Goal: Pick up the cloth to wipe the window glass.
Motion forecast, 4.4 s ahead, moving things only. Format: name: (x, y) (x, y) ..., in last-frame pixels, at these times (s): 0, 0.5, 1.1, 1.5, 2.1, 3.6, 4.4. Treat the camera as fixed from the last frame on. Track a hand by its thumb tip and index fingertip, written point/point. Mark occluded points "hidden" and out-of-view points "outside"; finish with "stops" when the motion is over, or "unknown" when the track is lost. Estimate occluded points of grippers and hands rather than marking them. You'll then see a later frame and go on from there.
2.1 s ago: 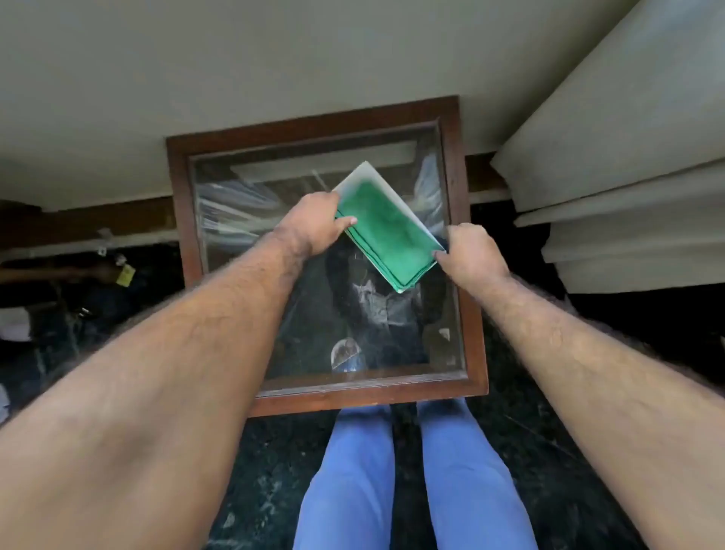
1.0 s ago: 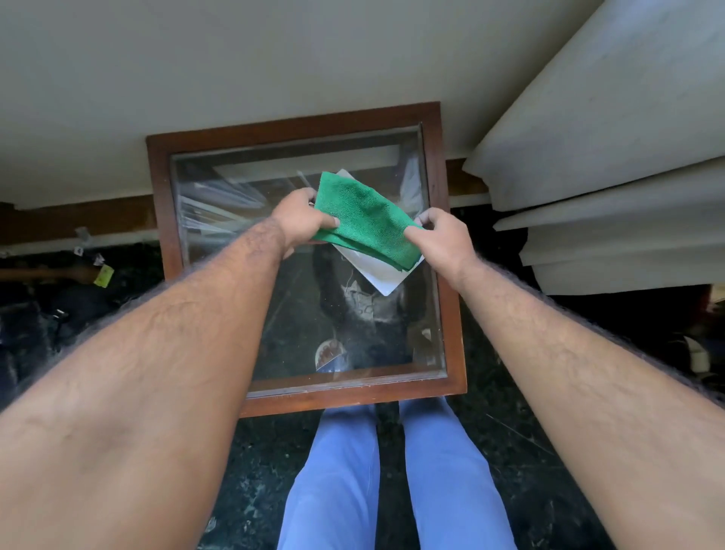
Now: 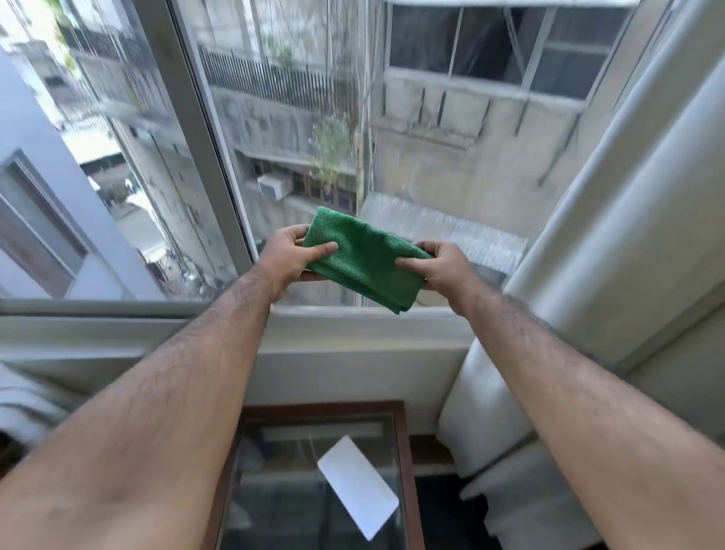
folded green cloth: (366, 259) outside outside outside outside outside outside
left hand: (335, 249)/(331, 236) outside outside outside outside outside outside
right hand: (397, 265)/(401, 257) (378, 29)/(391, 21) outside outside outside outside outside

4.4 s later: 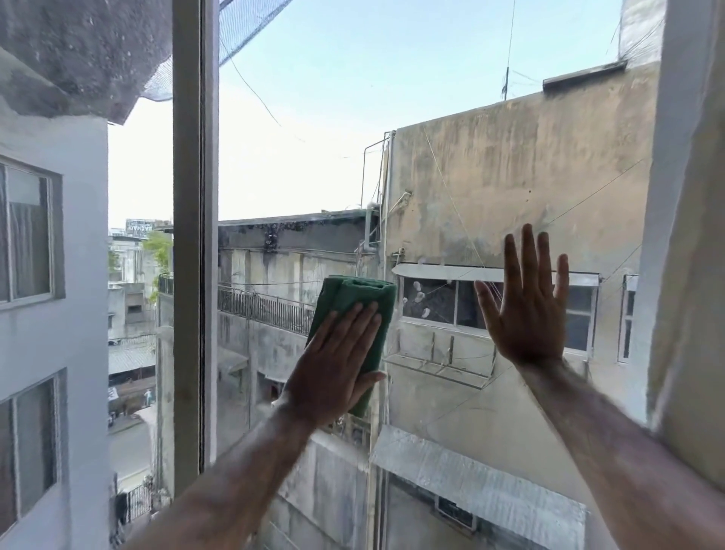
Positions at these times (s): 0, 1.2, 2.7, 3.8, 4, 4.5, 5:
folded green cloth: (351, 338) (401, 321) (257, 265) (395, 312) (399, 312) (397, 304) (361, 374)
left hand: (387, 372)/(374, 316) (422, 341)/(425, 296) (290, 261)/(257, 232) (390, 269)/(409, 239) (385, 281)/(390, 235) (392, 271)/(380, 249) (315, 360)/(303, 352)
right hand: (486, 278)/(521, 233) (504, 274)/(521, 234) (503, 275)/(523, 234) (503, 275)/(522, 235) (504, 275)/(522, 235) (454, 279)/(485, 251) (418, 396)/(416, 381)

